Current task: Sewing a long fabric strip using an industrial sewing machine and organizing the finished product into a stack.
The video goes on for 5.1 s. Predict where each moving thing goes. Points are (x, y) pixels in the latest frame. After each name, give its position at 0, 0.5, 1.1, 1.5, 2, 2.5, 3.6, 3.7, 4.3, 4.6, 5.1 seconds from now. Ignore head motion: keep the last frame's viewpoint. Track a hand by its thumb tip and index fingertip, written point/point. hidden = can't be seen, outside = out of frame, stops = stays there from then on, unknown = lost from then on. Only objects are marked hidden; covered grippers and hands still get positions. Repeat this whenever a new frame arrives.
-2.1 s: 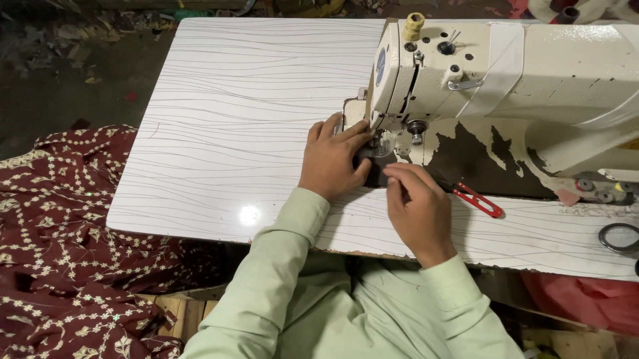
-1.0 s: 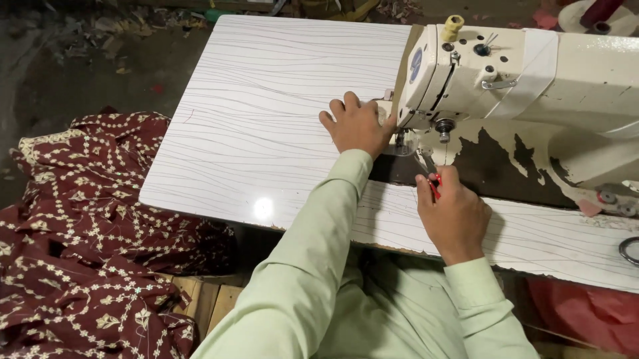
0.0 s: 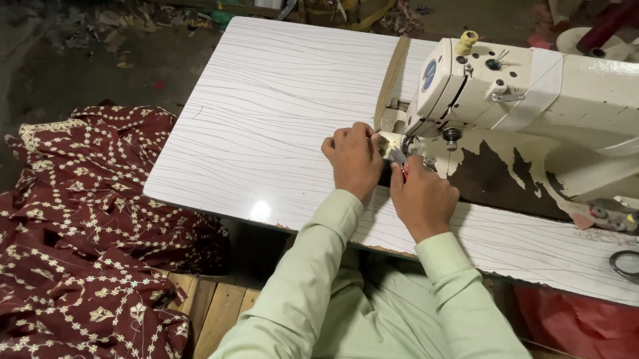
red thread snips: (402, 166) (401, 161) (429, 180) (456, 197) stops
long tan fabric strip: (386, 92) (389, 98) (382, 113) (379, 155) (386, 165) (383, 166) (382, 159) (382, 161) (381, 156) (385, 157) (385, 160)
left hand: (376, 135)/(371, 140) (383, 146)/(377, 150) (374, 173)/(374, 175) (400, 224)/(381, 231) (381, 208)/(387, 189) (375, 186)/(388, 153) (375, 172)/(382, 171) (373, 174)/(381, 177) (371, 167)/(381, 175) (383, 171)/(388, 167) (385, 170)/(385, 176)
right hand: (400, 166)/(410, 179) (397, 161)/(408, 172) (416, 174)/(434, 178) (382, 175)/(387, 162) (403, 173)/(396, 181) (395, 177)/(387, 194) (392, 189)/(391, 191) (392, 190)/(391, 182) (394, 181)/(399, 173) (404, 186)/(393, 187) (412, 185)/(399, 177)

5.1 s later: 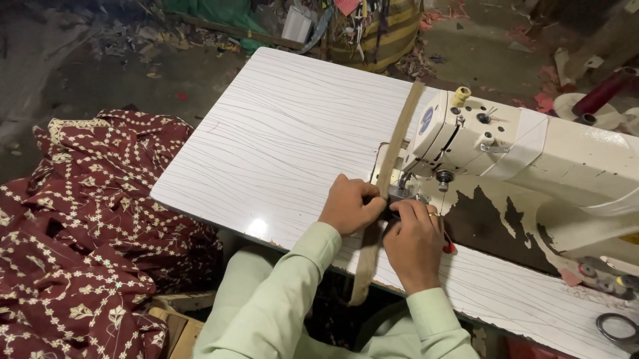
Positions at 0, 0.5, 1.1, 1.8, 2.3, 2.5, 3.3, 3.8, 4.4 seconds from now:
long tan fabric strip: (381, 193) (386, 188) (378, 190) (382, 186) (379, 184) (380, 197) (371, 201) (359, 205) (377, 205)
left hand: (380, 203)/(380, 209) (381, 198)/(389, 179) (384, 192)/(386, 189) (385, 183)/(377, 166) (383, 189)/(378, 184) (382, 215)/(380, 212) (377, 229)/(360, 239) (375, 229)/(342, 248) (374, 216)/(362, 230)
right hand: (405, 221)/(393, 211) (408, 220)/(396, 211) (404, 216)/(389, 213) (380, 208)/(381, 221) (374, 234)/(373, 245) (398, 222)/(399, 204) (376, 217)/(377, 203) (379, 215)/(376, 190) (384, 209)/(377, 222)

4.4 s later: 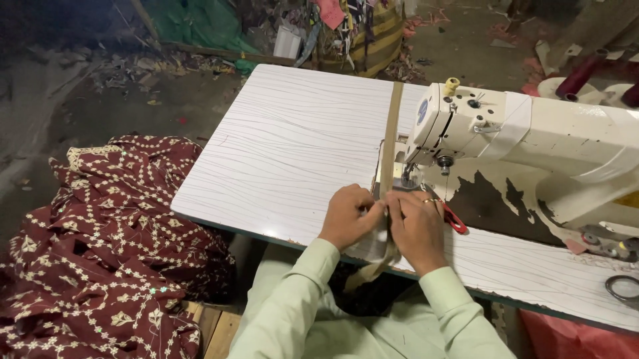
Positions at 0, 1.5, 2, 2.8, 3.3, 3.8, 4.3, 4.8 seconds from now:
long tan fabric strip: (385, 193) (400, 187) (391, 191) (402, 200) (394, 194) (401, 192) (393, 208) (392, 228)
left hand: (383, 203)/(374, 218) (406, 192)/(398, 199) (401, 206)/(387, 223) (396, 226)/(398, 209) (399, 211)/(406, 193) (404, 196)/(402, 164) (392, 238)/(376, 256) (399, 289)/(396, 256)
right hand: (392, 196)/(386, 210) (402, 202)/(406, 228) (400, 197)/(399, 217) (402, 203)/(404, 220) (410, 211)/(412, 224) (399, 212)/(410, 233) (385, 212)/(384, 210) (400, 199)/(395, 201)

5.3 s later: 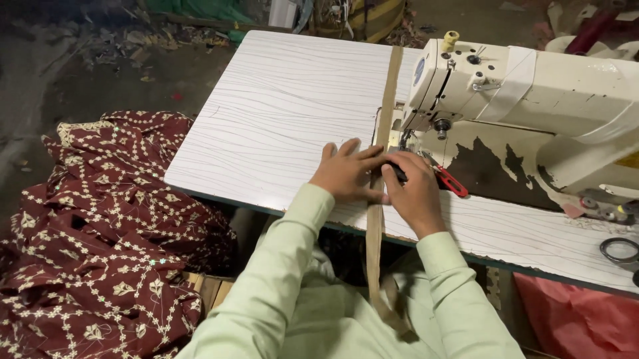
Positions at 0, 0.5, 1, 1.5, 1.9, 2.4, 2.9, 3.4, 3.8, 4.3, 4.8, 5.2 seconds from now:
long tan fabric strip: (377, 182) (378, 165) (374, 154) (363, 148) (377, 163) (380, 164) (383, 157) (381, 149) (389, 156) (390, 164) (391, 167) (389, 153)
left hand: (391, 202)/(388, 157) (388, 219)/(381, 181) (378, 191)/(379, 165) (382, 195)/(371, 165) (384, 208)/(382, 179) (403, 242)/(385, 206) (384, 187)/(384, 163) (385, 161)/(387, 158) (416, 270)/(387, 285) (389, 249)/(377, 258) (393, 206)/(393, 182) (385, 162)/(390, 137)
right hand: (385, 166)/(385, 158) (381, 167)/(384, 155) (401, 157)/(393, 156) (396, 164)/(390, 166) (396, 163)/(390, 166) (393, 164)/(389, 169) (403, 171)/(397, 182) (395, 164)/(398, 192) (381, 164)/(381, 170) (395, 160)/(396, 151) (406, 156)/(400, 161) (393, 163)/(393, 178)

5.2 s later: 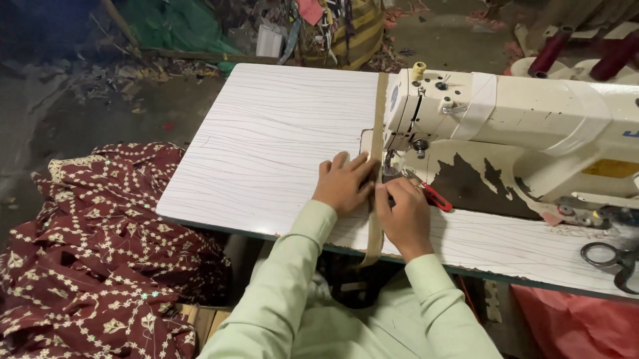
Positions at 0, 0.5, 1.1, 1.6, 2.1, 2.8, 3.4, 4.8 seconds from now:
long tan fabric strip: (375, 176) (379, 181) (377, 179) (378, 181) (378, 176) (383, 185) (379, 188) (363, 197)
left hand: (372, 185)/(375, 161) (381, 215)/(381, 201) (380, 220)/(378, 183) (385, 229)/(382, 191) (384, 214)/(383, 181) (385, 301)/(403, 251) (386, 268)/(390, 246) (387, 262)/(356, 287)
right hand: (380, 186)/(381, 200) (379, 183)/(377, 200) (391, 181)/(384, 192) (383, 189)/(382, 188) (390, 188)/(387, 184) (398, 183)/(393, 180) stops

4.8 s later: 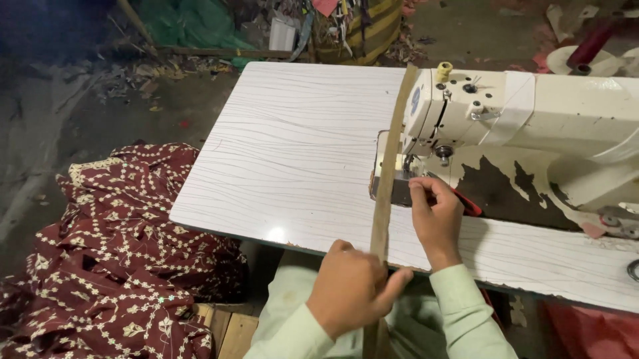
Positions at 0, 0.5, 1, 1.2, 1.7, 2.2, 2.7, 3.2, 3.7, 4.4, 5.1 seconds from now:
long tan fabric strip: (382, 204) (380, 195) (383, 190) (379, 172) (386, 175) (400, 180) (399, 192) (399, 224) (393, 243) (386, 238) (413, 254)
left hand: (410, 277)/(375, 301) (394, 144)/(378, 124) (396, 265)/(391, 268) (408, 210)/(397, 180) (412, 235)/(397, 194) (407, 219)/(406, 186) (411, 244)/(405, 205) (409, 303)/(397, 251) (424, 209)/(428, 193) (398, 170)/(388, 147) (403, 156)/(398, 156)
right hand: (415, 185)/(410, 184) (416, 189)/(410, 186) (417, 188)/(408, 187) (416, 189)/(409, 188) (416, 188)/(408, 188) (420, 188)/(412, 186) (421, 188)/(410, 187) (397, 201)/(395, 193) (404, 236)/(419, 246) (380, 218)/(384, 199) (411, 226)/(411, 202)

